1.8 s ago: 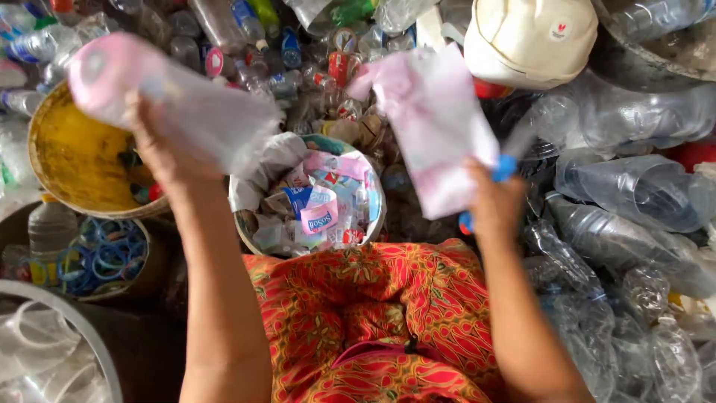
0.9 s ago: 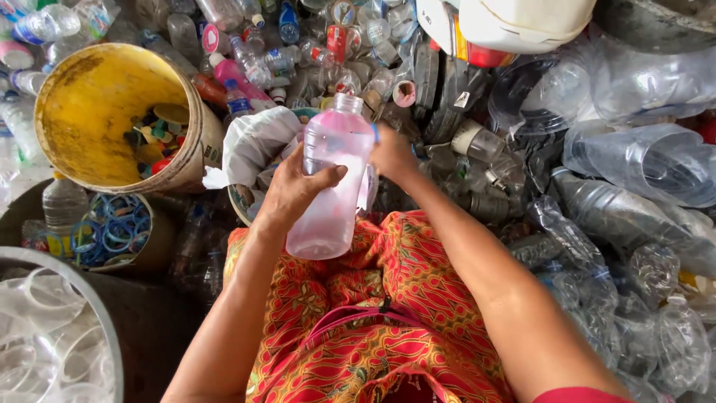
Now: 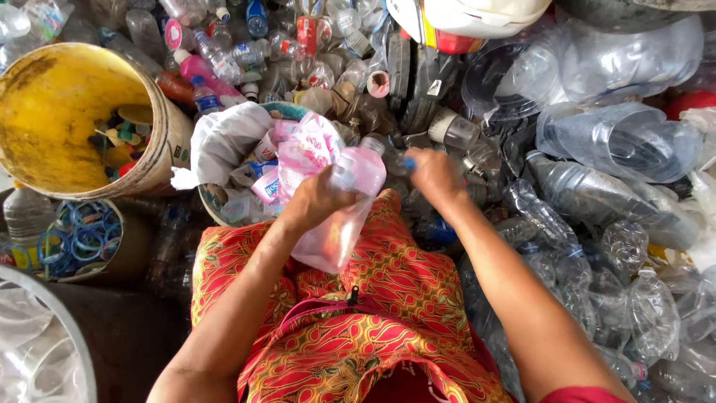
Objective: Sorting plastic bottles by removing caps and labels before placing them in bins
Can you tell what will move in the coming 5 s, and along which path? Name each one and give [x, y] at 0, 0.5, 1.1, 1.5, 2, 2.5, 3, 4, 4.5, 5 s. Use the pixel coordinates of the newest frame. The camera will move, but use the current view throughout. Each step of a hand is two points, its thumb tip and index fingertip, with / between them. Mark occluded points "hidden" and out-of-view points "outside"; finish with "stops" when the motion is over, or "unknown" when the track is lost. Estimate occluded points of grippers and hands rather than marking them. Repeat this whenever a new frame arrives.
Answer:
blue utility knife: [409, 163] [405, 162] [387, 145] [399, 179] [412, 167] [413, 166] [391, 174] [404, 170] [400, 153] [355, 108]
clear bottle with pale pink top: [341, 207] [340, 211] [340, 214] [340, 209] [332, 215] [337, 213] [335, 215] [336, 219] [334, 223] [310, 225]
pale pink and white label remnant: [364, 168] [366, 170] [367, 177] [366, 170] [361, 176] [366, 173] [342, 165] [338, 168] [342, 165] [327, 170]
left hand: [360, 203]/[337, 171] [357, 202]/[340, 171] [361, 208]/[341, 171] [357, 205]/[338, 171] [354, 208]/[347, 186] [358, 205]/[346, 178] [351, 206]/[331, 175] [359, 215]/[333, 173] [352, 226]/[332, 185] [332, 222]/[315, 187]
right hand: [419, 166]/[409, 161] [373, 175]/[376, 154] [380, 167]/[385, 170] [408, 180]/[395, 175] [414, 174]/[403, 167] [386, 170]/[388, 162] [380, 170]/[382, 170] [382, 175]/[384, 174] [392, 150]/[389, 157] [329, 116]/[331, 108]

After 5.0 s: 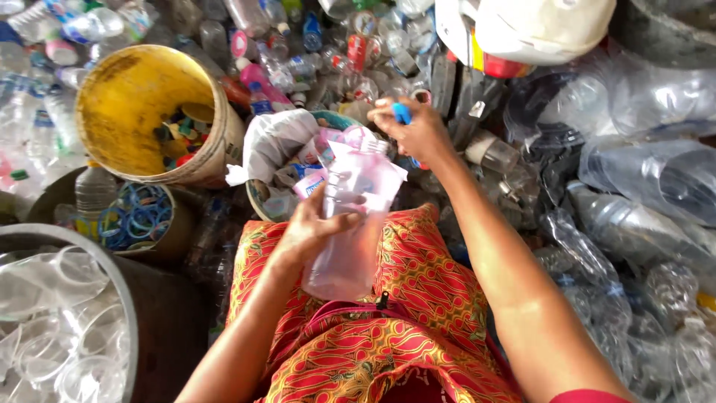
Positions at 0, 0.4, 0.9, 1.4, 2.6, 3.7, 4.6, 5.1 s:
blue utility knife: [403, 118] [427, 190] [400, 184] hidden [611, 353] [404, 129] [338, 60] [347, 84]
clear bottle with pale pink top: [349, 224] [342, 289] [353, 310] [290, 231] [621, 319] hidden hidden hidden
pale pink and white label remnant: [369, 174] [377, 205] [369, 193] [372, 161] [355, 178] stops
clear bottle with red label and yellow neck ring: [357, 52] [357, 52] [357, 52] [357, 52] [357, 52] [357, 52] [313, 37] [267, 96]
red label with white backing: [357, 52] [357, 52] [357, 52] [357, 52] [357, 52] [357, 52] [313, 34] [286, 133]
left hand: [371, 222]/[357, 189] [361, 277]/[361, 239] [369, 310]/[355, 245] [301, 241]/[288, 185] [578, 311]/[565, 299] [311, 170]/[315, 167] unknown
right hand: [378, 123]/[380, 116] [390, 219]/[383, 209] [378, 186]/[393, 182] [327, 137]/[331, 124] [591, 316]/[601, 329] [397, 136]/[406, 145] [318, 68]/[326, 60] [324, 98]/[310, 98]

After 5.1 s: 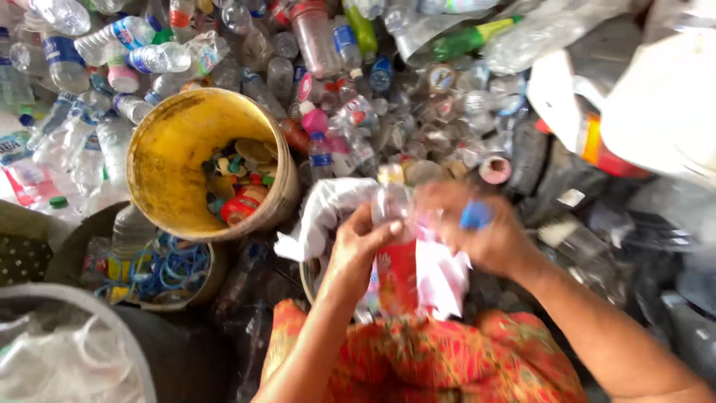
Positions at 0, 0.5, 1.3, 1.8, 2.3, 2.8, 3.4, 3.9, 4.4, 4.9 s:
blue utility knife: [474, 216] [560, 315] [496, 326] [497, 296] [486, 314] [496, 359] outside [514, 363] outside outside
clear bottle with red label and yellow neck ring: [394, 252] [471, 324] [499, 355] [401, 278] [432, 324] outside [460, 327] [490, 371] outside outside
red label with white backing: [396, 275] [492, 373] [508, 391] [435, 333] [445, 335] [435, 256] [419, 270] stops
left hand: [396, 225]/[391, 205] [476, 257]/[452, 206] [498, 260]/[488, 252] [341, 181]/[339, 165] [400, 212]/[407, 202] [518, 378]/[498, 338] [419, 232]/[433, 238] [435, 250]/[438, 251] outside outside
right hand: [443, 230]/[420, 218] [551, 296]/[534, 262] [484, 328]/[499, 326] [481, 305]/[486, 298] [455, 302]/[464, 285] [442, 229]/[437, 236] outside/[492, 310] [475, 375]/[493, 309] outside outside

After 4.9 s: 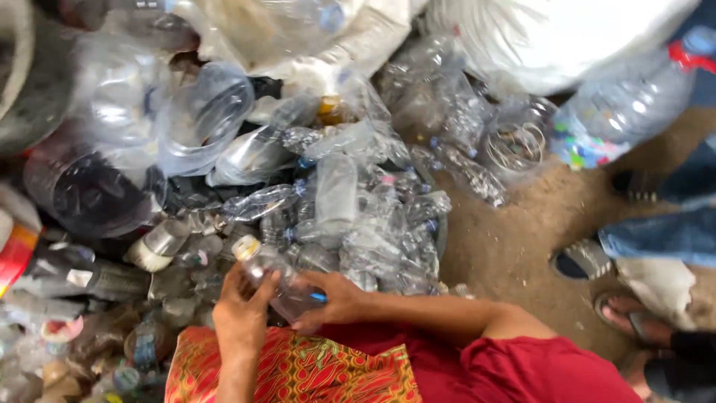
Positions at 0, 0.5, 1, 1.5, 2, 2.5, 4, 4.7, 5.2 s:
blue utility knife: [318, 297] [353, 172] outside outside outside outside [323, 273] [156, 299] outside
small clear bottle with red and white label: hidden hidden outside outside outside outside [243, 237] hidden hidden
left hand: [277, 277]/[250, 264] [225, 343]/[210, 296] outside outside outside outside [289, 258]/[285, 264] [130, 399]/[125, 381] unknown
right hand: [301, 326]/[292, 290] [330, 170]/[333, 158] outside outside outside outside [295, 232]/[301, 242] [137, 325]/[137, 328] outside

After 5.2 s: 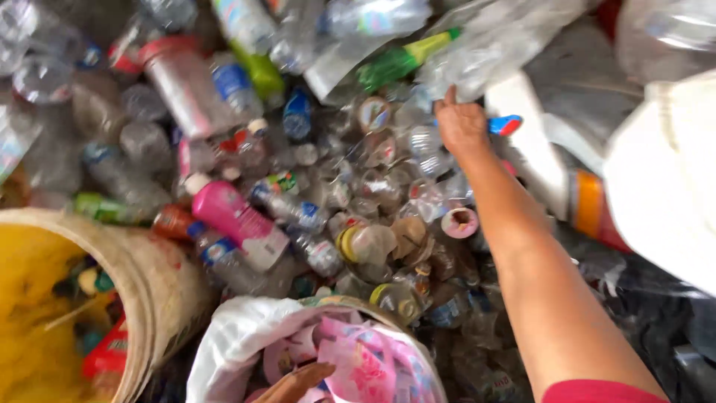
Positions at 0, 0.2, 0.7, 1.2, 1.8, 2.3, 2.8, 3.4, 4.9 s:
blue utility knife: [492, 125] [398, 147] [364, 169] [319, 200] [303, 214] [307, 208] [314, 196] hidden outside
plastic cup with green and orange lid: hidden hidden [405, 173] [393, 129] stops
bottle with bright pink sleeve: [237, 221] [237, 221] [237, 221] [237, 221] [259, 225] [258, 250] [196, 247] hidden hidden
white bottle cap: [197, 184] [197, 184] [197, 184] [197, 184] [235, 179] [222, 176] [186, 168] hidden hidden
bright pink sleeve label: [237, 221] [237, 221] [237, 221] [237, 221] [259, 225] [258, 250] [196, 247] hidden hidden
right hand: [464, 110]/[469, 108] [384, 155]/[414, 120] [407, 218]/[411, 205] [306, 214]/[311, 203] [287, 238]/[286, 224] [271, 252]/[284, 254] [297, 253]/[277, 202] unknown

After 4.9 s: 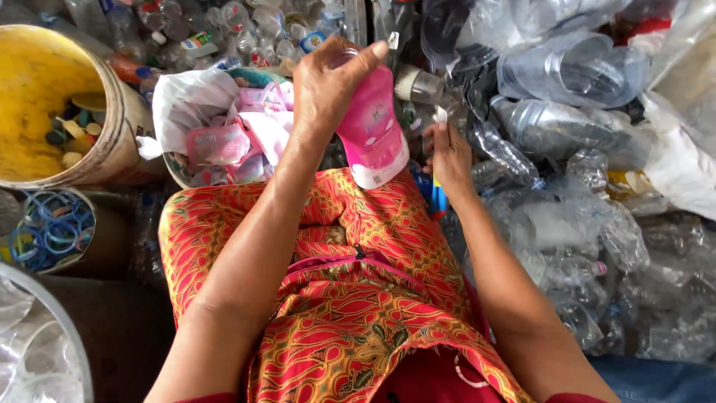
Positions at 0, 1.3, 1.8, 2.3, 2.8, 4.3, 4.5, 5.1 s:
blue utility knife: [440, 179] [394, 126] [420, 121] [444, 166] [423, 181] [466, 165] [525, 216] [554, 240]
bottle with bright pink sleeve: [369, 121] [366, 120] [381, 122] [403, 135] [394, 110] [440, 110] [522, 160] [511, 197]
bright pink sleeve label: [370, 125] [364, 126] [379, 129] [400, 138] [407, 98] [253, 123] stops
left hand: [380, 52]/[361, 67] [358, 55]/[346, 54] [385, 64]/[374, 55] [416, 94]/[421, 67] [413, 145]/[374, 98] [434, 120]/[422, 84] [496, 159]/[481, 152] [488, 184]/[494, 170]
right hand: [443, 123]/[425, 135] [399, 137]/[403, 138] [417, 125]/[419, 113] [436, 147]/[437, 122] [411, 127]/[423, 128] [448, 125]/[460, 116] [533, 170]/[532, 179] [558, 213]/[567, 196]

